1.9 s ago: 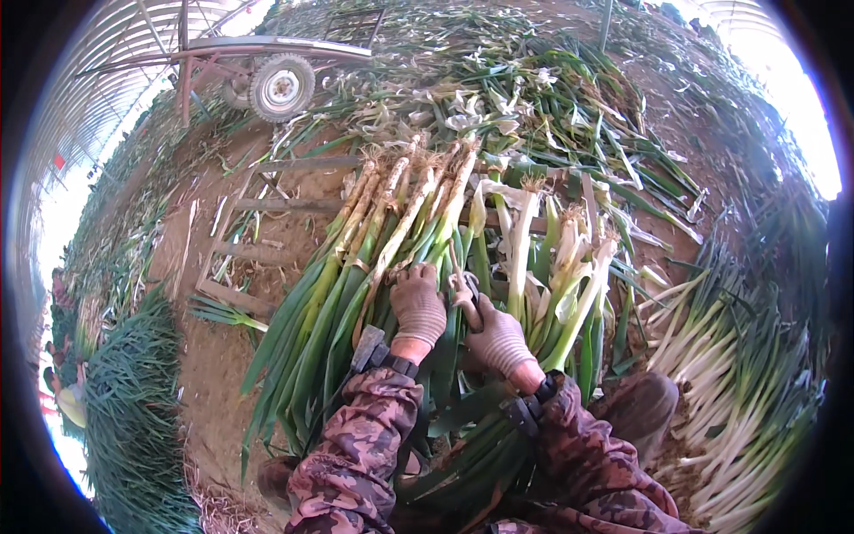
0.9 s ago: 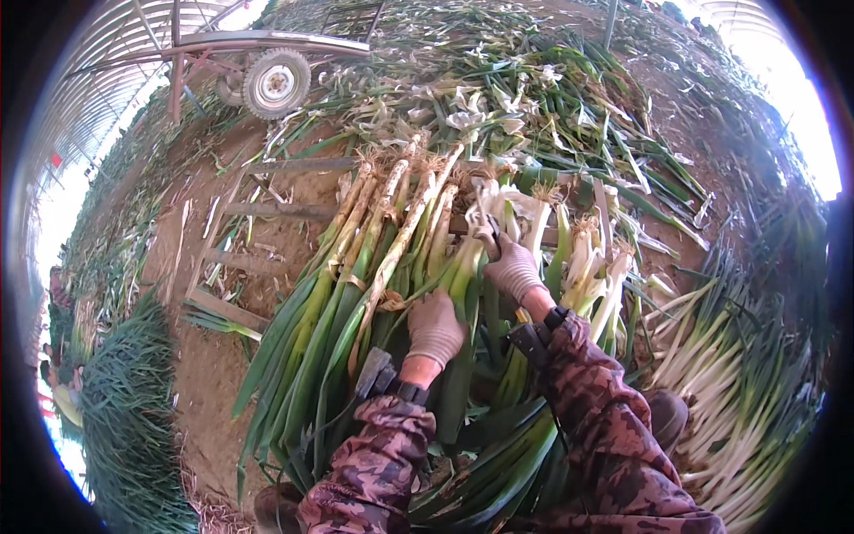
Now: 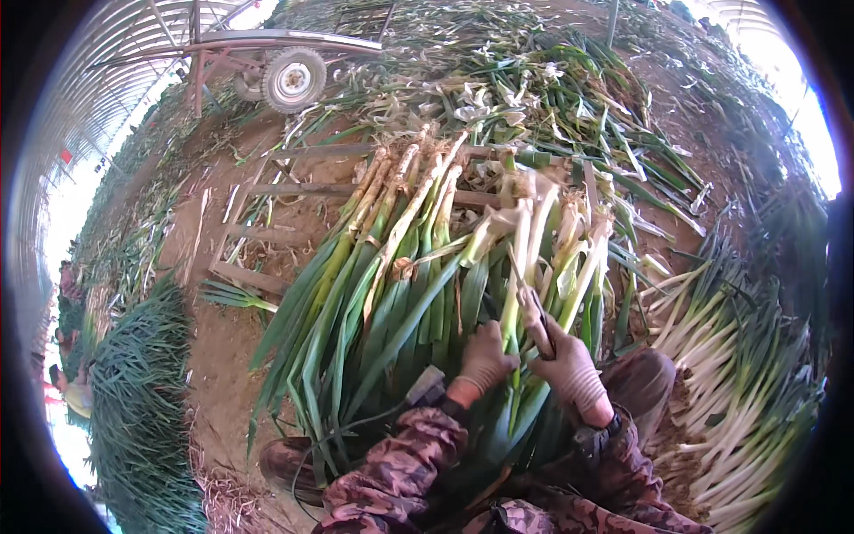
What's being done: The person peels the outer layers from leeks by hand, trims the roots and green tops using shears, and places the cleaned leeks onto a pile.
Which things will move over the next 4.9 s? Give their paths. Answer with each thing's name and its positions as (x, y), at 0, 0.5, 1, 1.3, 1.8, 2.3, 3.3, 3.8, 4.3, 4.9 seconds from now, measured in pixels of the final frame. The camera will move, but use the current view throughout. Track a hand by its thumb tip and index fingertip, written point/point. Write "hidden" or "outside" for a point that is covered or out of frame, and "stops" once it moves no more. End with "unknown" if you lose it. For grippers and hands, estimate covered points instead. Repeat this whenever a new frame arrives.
shears with cloth-wrapped handle: (534, 318) (458, 314) (464, 313) (463, 284) (464, 237) (471, 231) (452, 318) (479, 337) (470, 390) (466, 305)
leek with curved white stem: (442, 240) (442, 240) (446, 249) (440, 250) (442, 243) (447, 247) (468, 289) stops
leek with dry brown leaf: (395, 240) (395, 240) (395, 240) (395, 240) (395, 240) (395, 240) (399, 243) (432, 282) (434, 312) (420, 309)
left hand: (512, 358)/(495, 331) (425, 300)/(421, 293) (443, 321)/(445, 318) (441, 297)/(436, 278) (454, 287)/(437, 260) (460, 286)/(448, 277) (407, 270)/(398, 257) (434, 291)/(430, 285) (441, 349)/(426, 336) (435, 335)/(434, 335)
right hand: (532, 360)/(540, 313) (469, 352)/(475, 323) (470, 342)/(481, 322) (466, 306)/(478, 290) (463, 261)/(477, 243) (472, 257)/(482, 239) (459, 362)/(464, 318) (481, 381)/(490, 331) (479, 430)/(487, 388) (470, 337)/(478, 312)

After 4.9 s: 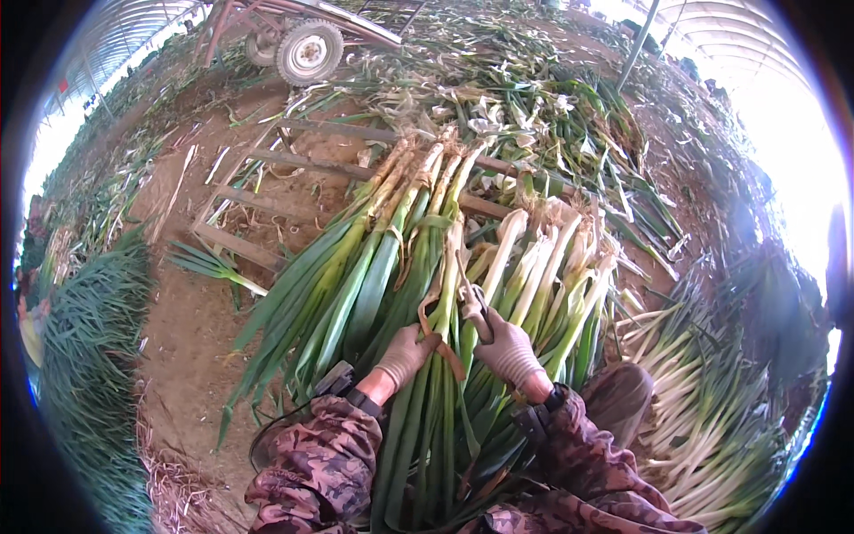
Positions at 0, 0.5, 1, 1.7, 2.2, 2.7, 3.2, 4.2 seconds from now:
shears with cloth-wrapped handle: (475, 310) (477, 267) (479, 287) (481, 299) (461, 370) (453, 314) (455, 271) (455, 321)
leek with dry brown leaf: (444, 307) (444, 305) (473, 330) (457, 298) stops
leek with folded green leaf: hidden hidden (414, 256) (409, 258) (415, 283) (420, 284) (420, 278) (426, 278)
left hand: (442, 336)/(435, 336) (442, 347)/(432, 336) (473, 371)/(464, 353) (411, 278)/(397, 266) (409, 314)/(408, 313) (410, 309)/(410, 315) (404, 311)/(404, 320) (402, 307)/(409, 326)
right hand: (477, 342)/(485, 318) (476, 294)/(486, 278) (486, 333)/(489, 293) (479, 339)/(485, 304) (468, 415)/(473, 368) (455, 353)/(464, 317) (455, 300)/(464, 279) (468, 365)/(468, 323)

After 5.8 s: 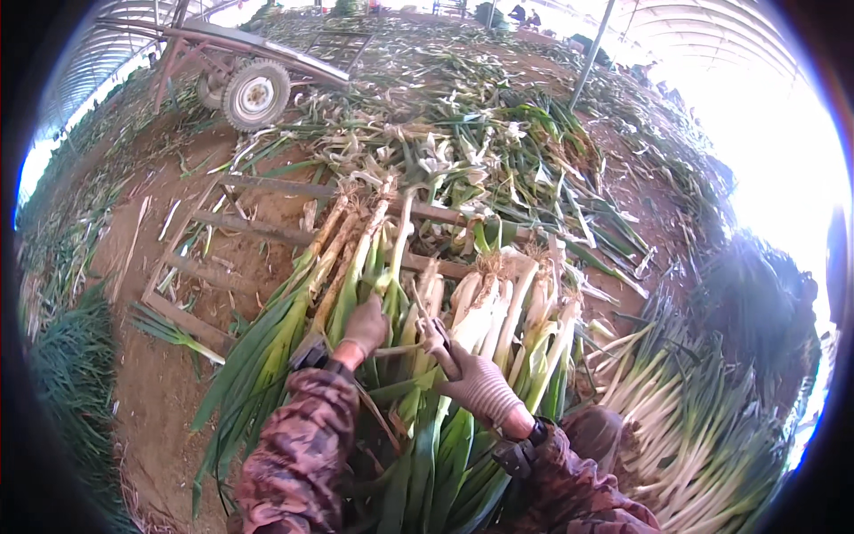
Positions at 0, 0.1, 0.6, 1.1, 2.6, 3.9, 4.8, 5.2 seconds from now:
shears with cloth-wrapped handle: (438, 347) (422, 368) (431, 406) (429, 405) (431, 293) (394, 261) (405, 391) (408, 359)
slender leek with curled leaf: (392, 278) (388, 294) (381, 343) (373, 355) (378, 360) (367, 343) stops
thick pale-stemmed leek: (352, 280) (352, 280) (352, 280) (352, 280) (352, 280) (358, 282) (360, 305) (371, 313)
left hand: (386, 316)/(378, 307) (384, 335)/(378, 323) (386, 369)/(386, 378) (388, 371)/(391, 378) (401, 392)/(397, 398) (366, 339)/(358, 325) (372, 340)/(339, 317) (374, 352)/(349, 332)
right hand: (440, 385)/(447, 341) (431, 413)/(437, 367) (441, 452)/(450, 403) (447, 444)/(452, 412) (426, 326)/(436, 305) (394, 287)/(407, 271) (423, 426)/(421, 389) (418, 393)/(423, 370)

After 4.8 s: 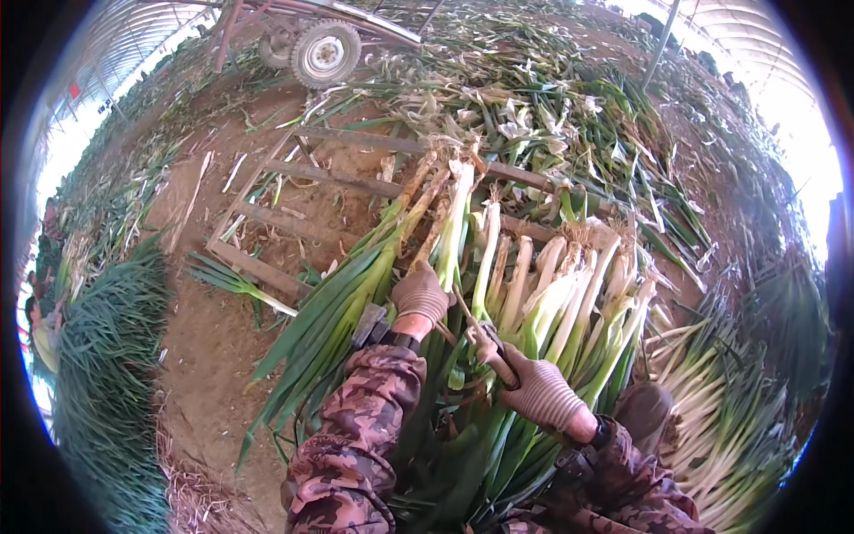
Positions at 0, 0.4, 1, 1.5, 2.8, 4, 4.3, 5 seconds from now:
shears with cloth-wrapped handle: (488, 350) (492, 318) (521, 257) (461, 349) (444, 325) (443, 267) (448, 278) (466, 335)
thick pale-stemmed leek: (447, 260) (458, 269) (472, 288) (458, 276) stops
leek with brown-skinned stem: (420, 259) (420, 259) (420, 259) (394, 315) (395, 320) (399, 318) (399, 323) (404, 285)
left hand: (452, 297)/(420, 271) (453, 309)/(429, 287) (453, 320)/(447, 312) (378, 345)/(356, 328) (383, 325)/(374, 317) (382, 336)/(388, 341) (380, 339)/(372, 333) (420, 319)/(403, 302)
right hand: (502, 387)/(503, 349) (499, 353)/(505, 330) (512, 286)/(524, 266) (481, 385)/(483, 356) (454, 358)/(463, 335) (442, 279)/(459, 281) (452, 287)/(467, 286) (482, 374)/(491, 346)

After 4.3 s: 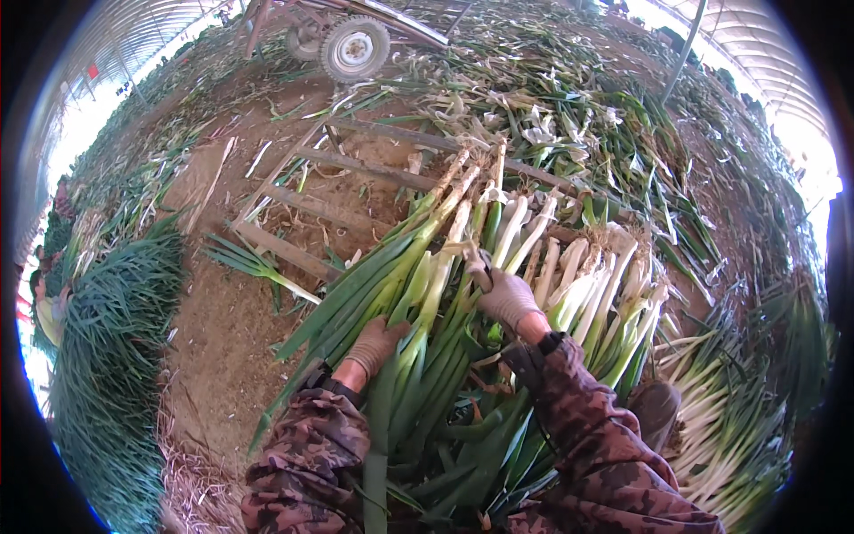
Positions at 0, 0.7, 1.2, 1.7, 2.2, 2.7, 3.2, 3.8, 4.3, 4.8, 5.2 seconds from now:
shears with cloth-wrapped handle: (478, 270) (493, 324) (493, 300) (496, 258) (506, 261) (520, 271) (541, 277) (530, 322) (514, 329) (507, 282) (505, 253)
leek with brown-skinned stem: (428, 310) (438, 275) (440, 268) stops
thin leek: hidden (466, 259) (464, 263) (469, 261) (476, 285) (489, 289) (515, 273) (515, 273) hidden hidden hidden
small leek with yellow-green sheath: (491, 207) (491, 207) (491, 207) (491, 207) (491, 207) (491, 207) (493, 215) (483, 247) stops
left hand: (407, 325)/(397, 321) (447, 309)/(431, 292) (460, 299)/(452, 294) (466, 299)/(454, 295) (469, 313)/(466, 305) (470, 330)/(470, 323) (517, 236)/(497, 241) (484, 280)/(470, 280) (480, 283)/(466, 289) stops
right hand: (482, 278)/(494, 279) (507, 362)/(516, 337) (503, 328)/(512, 314) (501, 281)/(510, 269) (512, 288)/(516, 270) (529, 290)/(532, 280) (541, 313)/(546, 282) (540, 354)/(540, 318) (525, 362)/(531, 340) (514, 306)/(522, 297) (511, 273)/(517, 263)

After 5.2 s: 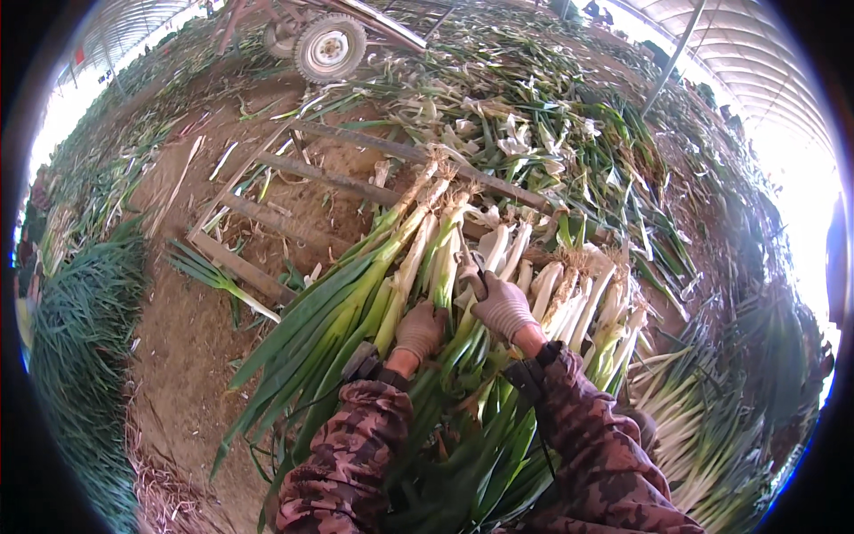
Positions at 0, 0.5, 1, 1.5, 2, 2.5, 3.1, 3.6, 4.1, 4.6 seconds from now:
shears with cloth-wrapped handle: (472, 275) (474, 256) (477, 273) (453, 299) (413, 339) (410, 325) (434, 263) (445, 246) (445, 252) (424, 291)
small leek with yellow-green sheath: (443, 274) (444, 276) (449, 280) (441, 286) (433, 295) (433, 295) hidden hidden hidden hidden
large leek with broad leaves: (372, 274) (372, 274) (372, 274) (372, 274) (369, 282) (375, 285) (379, 278) (379, 287) (379, 294) (444, 284)
left hand: (443, 309)/(432, 314) (445, 312)/(432, 315) (448, 313)/(436, 317) (426, 314)/(427, 307) (364, 314)/(347, 285) (373, 315)/(355, 286) (368, 327)/(351, 298) (371, 336)/(373, 311) (378, 334)/(384, 318) (397, 298)/(398, 292)
right hand: (478, 297)/(486, 286) (475, 279)/(486, 268) (480, 305)/(489, 284) (455, 336)/(459, 307) (419, 376)/(430, 349) (416, 364)/(429, 335) (432, 293)/(448, 275) (441, 278)/(455, 258) (443, 280)/(456, 262) (432, 328)/(440, 301)

